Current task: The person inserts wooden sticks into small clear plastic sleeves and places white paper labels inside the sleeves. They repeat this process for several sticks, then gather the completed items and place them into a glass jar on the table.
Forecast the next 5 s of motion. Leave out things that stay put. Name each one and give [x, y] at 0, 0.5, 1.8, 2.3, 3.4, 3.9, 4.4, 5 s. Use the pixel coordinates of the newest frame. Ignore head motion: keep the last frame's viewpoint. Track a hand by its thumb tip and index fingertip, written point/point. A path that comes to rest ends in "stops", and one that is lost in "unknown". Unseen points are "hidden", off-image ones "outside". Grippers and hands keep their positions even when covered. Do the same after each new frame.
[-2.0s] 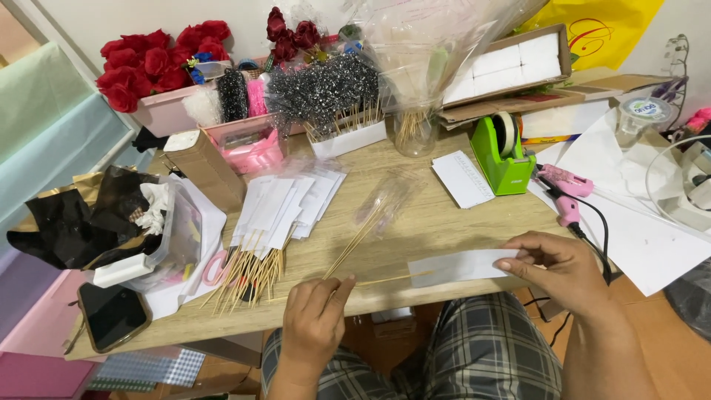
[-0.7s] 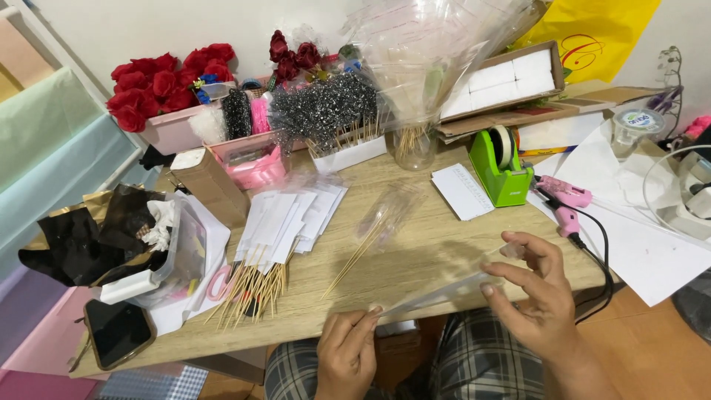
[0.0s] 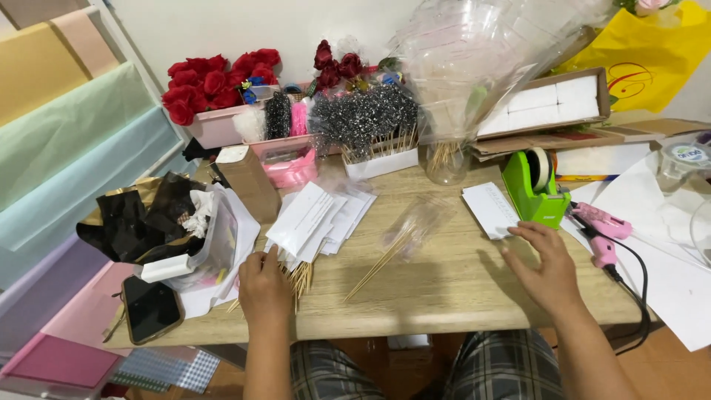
clear sleeve on wooden stick: hidden [398, 241] [402, 238] [395, 275] [400, 283] [407, 298] [380, 294] [359, 285]
white paper label: [491, 209] [491, 209] [496, 209] [522, 228] [472, 269] [499, 247] [511, 242] [490, 250]
left hand: [264, 269]/[274, 247] [358, 289]/[366, 292] [370, 281]/[376, 275] [333, 320]/[344, 298] [353, 309]/[354, 296] [394, 307]/[393, 296] [359, 310]/[356, 307] [333, 312]/[337, 295]
right hand: [504, 252]/[510, 231] [498, 246]/[492, 230] [520, 235]/[519, 231] [557, 247]/[568, 246] [499, 266]/[499, 260] [529, 256]/[538, 251] [544, 256]/[557, 256] [525, 260]/[535, 260]

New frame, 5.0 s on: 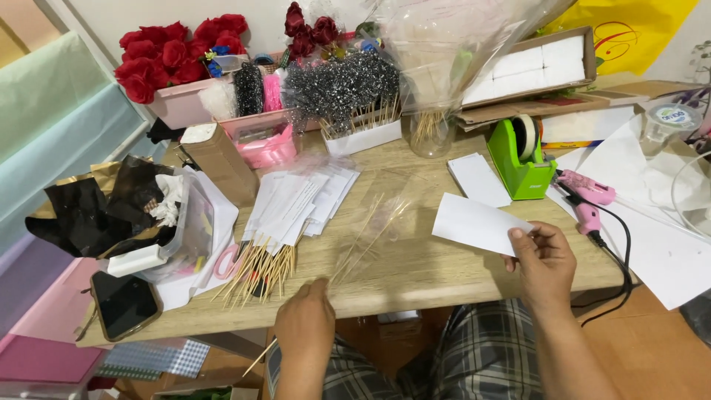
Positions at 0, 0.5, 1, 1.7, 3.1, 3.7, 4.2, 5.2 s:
clear sleeve on wooden stick: [347, 267] [349, 272] [362, 265] [378, 277] [392, 282] [414, 284] [416, 287] [430, 286]
white paper label: [480, 224] [476, 227] [464, 238] [480, 238] [476, 257] [494, 263] [488, 264] [468, 265]
left hand: [320, 296]/[324, 278] [320, 296]/[320, 300] [332, 293]/[338, 287] [346, 297]/[353, 289] [363, 296]/[363, 278] [383, 293]/[387, 281] [385, 296]/[387, 284] [396, 299]/[397, 285]
right hand: [515, 233]/[525, 232] [512, 236]/[522, 232] [504, 240]/[508, 233] [530, 242]/[535, 236] [526, 249]/[533, 223] [546, 250]/[551, 233] [544, 249]/[546, 238] [521, 267]/[530, 248]

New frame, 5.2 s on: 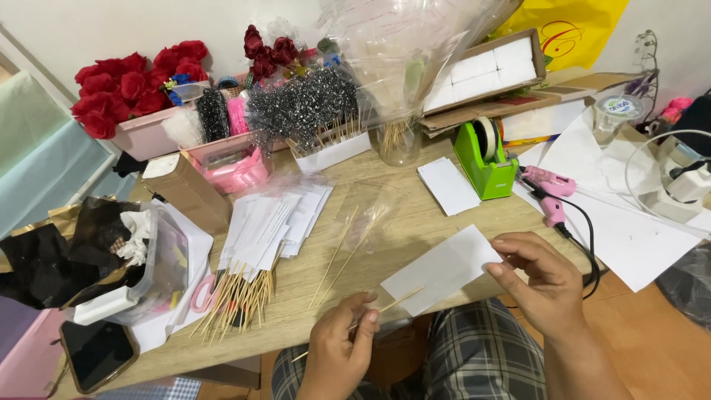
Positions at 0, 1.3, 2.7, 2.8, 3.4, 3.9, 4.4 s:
clear sleeve on wooden stick: [407, 296] [412, 294] [398, 275] [373, 262] [249, 239] stops
white paper label: [441, 270] [434, 275] [412, 263] [384, 248] [248, 233] stops
clear sleeve on wooden stick: [358, 244] [358, 244] [358, 244] [358, 244] [358, 244] [373, 239] [381, 250]
left hand: [372, 313]/[374, 298] [376, 316]/[374, 298] [363, 309]/[366, 297] [340, 306]/[345, 295] [326, 266]/[319, 253] [336, 281]/[348, 276] [408, 297]/[380, 265]
right hand: [490, 268]/[497, 248] [483, 275]/[482, 247] [461, 263]/[463, 234] [465, 249]/[467, 217] [462, 221]/[450, 209] [451, 223]/[451, 210] [463, 212]/[461, 196]

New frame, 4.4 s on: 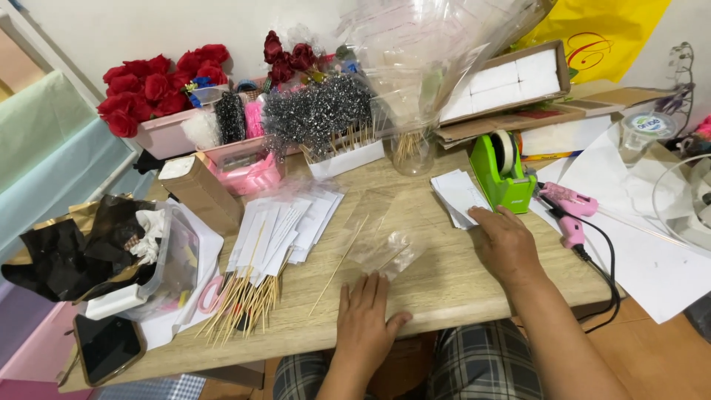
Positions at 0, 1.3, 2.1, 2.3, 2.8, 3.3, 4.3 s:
clear sleeve on wooden stick: [387, 262] [358, 316] [343, 316] [358, 309] [353, 310] stops
white paper label with printed marks: [461, 198] [460, 246] [461, 249] [456, 254] [449, 258] [442, 269] [440, 267]
left hand: [411, 312]/[385, 277] [332, 330]/[336, 320] [324, 336]/[332, 324] [326, 335]/[333, 325] [321, 336]/[328, 325] [322, 339]/[327, 326] [331, 336]/[319, 328]
right hand: [474, 227]/[472, 211] [492, 258]/[496, 244] [500, 263]/[507, 252] [491, 264]/[498, 251] [486, 269]/[494, 255] [480, 277]/[484, 263] [475, 276]/[479, 263]

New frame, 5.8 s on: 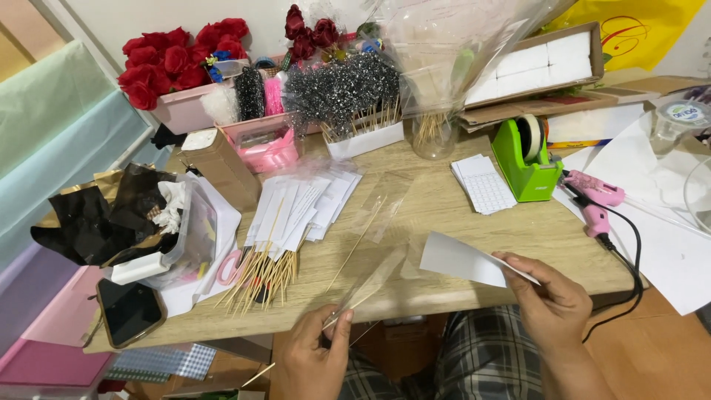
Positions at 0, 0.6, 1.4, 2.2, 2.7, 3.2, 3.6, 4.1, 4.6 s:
clear sleeve on wooden stick: [367, 291] [371, 294] [372, 291] [371, 286] [375, 287] [377, 289] [379, 295] [387, 306] [401, 313]
white paper label with printed marks: [467, 261] [455, 275] [516, 251] [453, 251] [459, 249] [456, 260] [453, 275] [456, 290] [437, 302]
left hand: [347, 316]/[338, 309] [352, 315]/[343, 310] [335, 319]/[340, 316] [343, 305]/[338, 301] [348, 304]/[346, 303] [350, 307]/[344, 305] [349, 309]/[344, 304] [353, 320]/[348, 315] [375, 322]/[366, 313]
right hand: [508, 272]/[509, 262] [497, 283]/[496, 272] [559, 270]/[577, 259] [488, 261]/[490, 248] [491, 260]/[493, 248] [489, 270]/[494, 252] [485, 278]/[483, 263] [489, 282]/[482, 264] [467, 293]/[460, 276]

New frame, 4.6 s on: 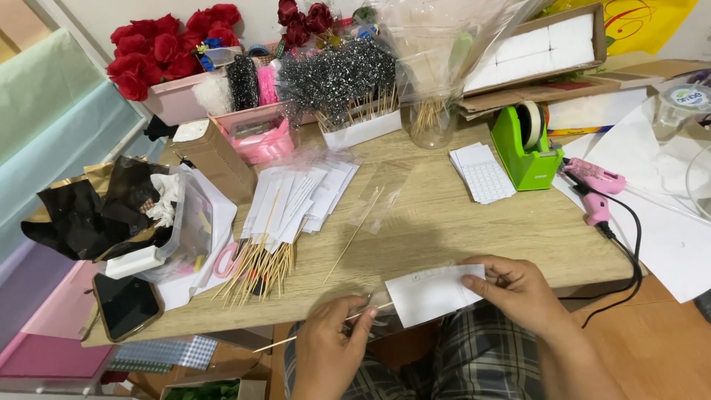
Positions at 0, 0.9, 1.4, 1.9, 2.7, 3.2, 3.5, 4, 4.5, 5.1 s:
clear sleeve on wooden stick: [400, 303] [408, 311] [405, 314] [420, 301] [410, 295] [267, 214] [272, 210] stops
white paper label with printed marks: [435, 292] [428, 306] [422, 310] [437, 295] [426, 291] [269, 206] stops
clear sleeve on wooden stick: [369, 210] [369, 210] [369, 210] [369, 210] [369, 210] [369, 210] [369, 210] [384, 235] [386, 285] [385, 282]
white paper label with printed grid: [483, 173] [483, 173] [483, 173] [483, 173] [483, 173] [483, 173] [483, 173] [483, 173] [496, 175] [488, 222]
left hand: [373, 313]/[364, 304] [385, 316]/[372, 296] [392, 318]/[384, 298] [370, 316]/[366, 298] [363, 316]/[365, 305] [244, 248]/[244, 244] [350, 240]/[342, 220] [415, 308]/[369, 251] [342, 312]/[359, 296] [351, 313]/[357, 304]
right hand: [466, 283]/[459, 265] [476, 297]/[469, 276] [471, 307]/[458, 282] [487, 285]/[481, 251] [493, 277]/[482, 243] [487, 210]/[481, 189] [486, 209]/[481, 192] [489, 205]/[490, 199] [539, 199]/[528, 196] [523, 235]/[538, 228]

